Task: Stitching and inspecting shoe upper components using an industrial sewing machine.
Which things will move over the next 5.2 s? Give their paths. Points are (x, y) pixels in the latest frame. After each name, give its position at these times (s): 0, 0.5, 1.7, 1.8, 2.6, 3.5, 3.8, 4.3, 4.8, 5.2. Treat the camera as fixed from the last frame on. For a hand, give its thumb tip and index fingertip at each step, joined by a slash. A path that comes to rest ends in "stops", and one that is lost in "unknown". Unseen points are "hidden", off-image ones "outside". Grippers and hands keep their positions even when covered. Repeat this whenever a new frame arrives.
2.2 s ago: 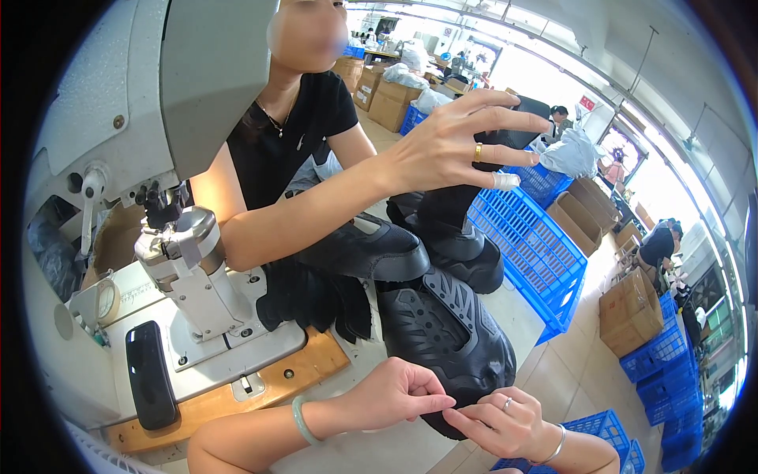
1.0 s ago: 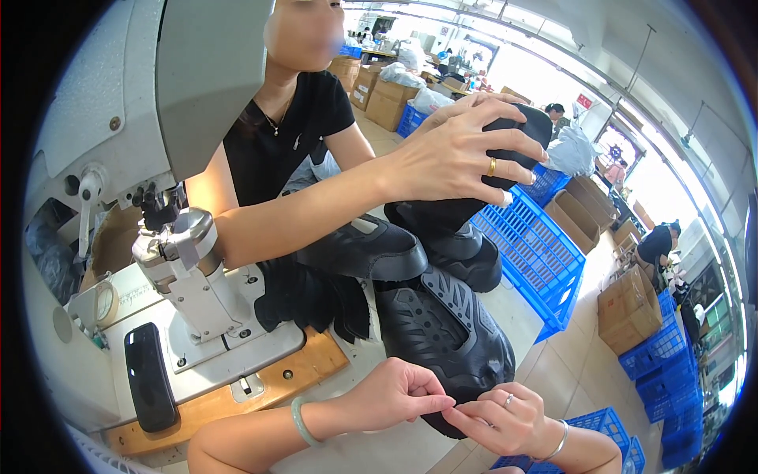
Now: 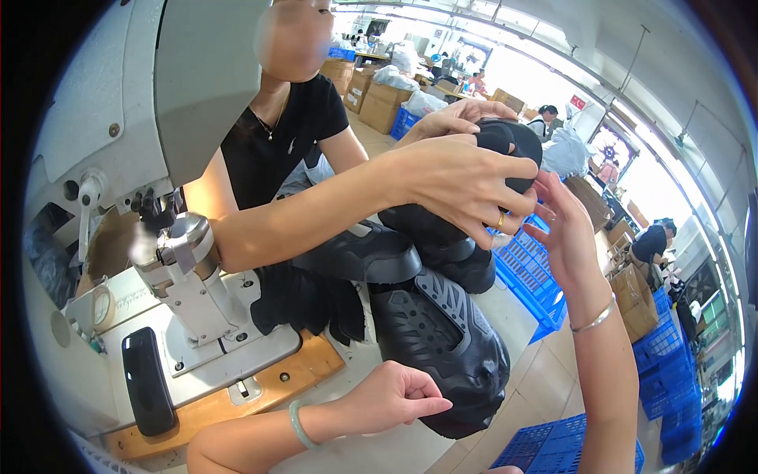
black shoe upper: (468, 181) (470, 192) (591, 292) (621, 373) outside outside outside outside outside outside
left hand: (451, 405)/(436, 414) (451, 405)/(434, 414) (438, 422)/(428, 419) (431, 436)/(431, 429) (587, 455)/(592, 437) (567, 450)/(573, 438) (568, 449)/(573, 438) (558, 445)/(561, 440) (551, 441)/(554, 440) (551, 440)/(552, 439)
right hand: (555, 173)/(536, 178) (538, 158)/(523, 168) (657, 209)/(635, 202) (661, 303)/(644, 301) (603, 456)/(595, 448) outside/(585, 456) outside/(585, 455) outside/(560, 450) outside/(560, 454) (569, 473)/(559, 454)

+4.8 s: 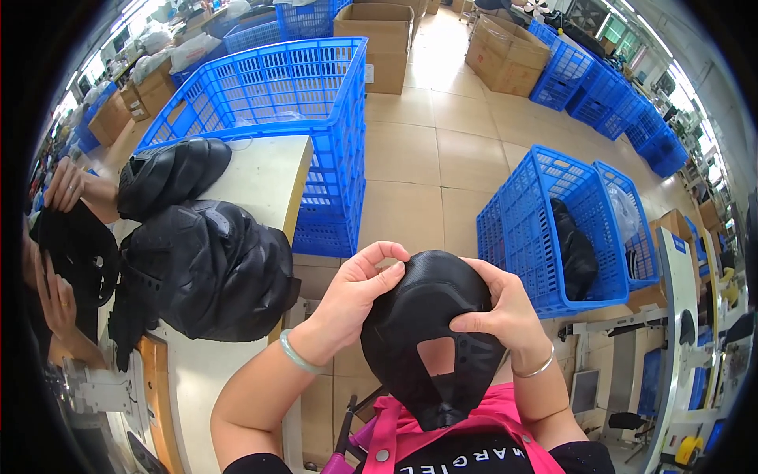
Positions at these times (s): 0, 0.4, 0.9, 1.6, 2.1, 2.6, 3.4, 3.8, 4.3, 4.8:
left hand: (399, 263)/(406, 257) (399, 262)/(403, 258) (413, 277)/(414, 271) (407, 266)/(412, 265) (404, 268)/(420, 275) (401, 268)/(416, 277) (402, 271)/(419, 279) (400, 270)/(415, 278) (403, 265)/(417, 276) (420, 291)/(424, 293)
right hand: (449, 326)/(447, 264) (470, 293)/(447, 265) (450, 293)/(435, 263) (451, 271)/(437, 272) (467, 274)/(450, 281) (465, 275)/(448, 283) (470, 278)/(453, 286) (466, 281)/(449, 285) (466, 276)/(450, 282) (449, 287)/(438, 296)

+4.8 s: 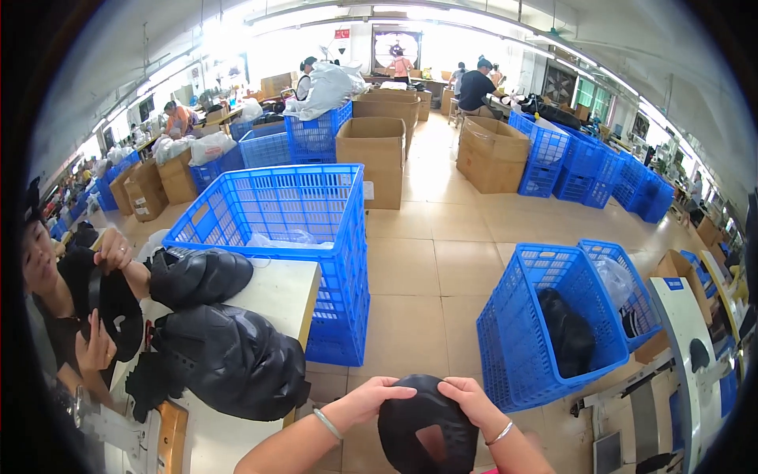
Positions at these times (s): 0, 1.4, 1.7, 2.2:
left hand: (413, 388)/(419, 391) (392, 363)/(416, 374) (416, 395)/(432, 393) (435, 420)/(446, 414)
right hand: (440, 384)/(432, 393) (447, 375)/(430, 375) (453, 391)/(439, 387) (454, 423)/(440, 409)

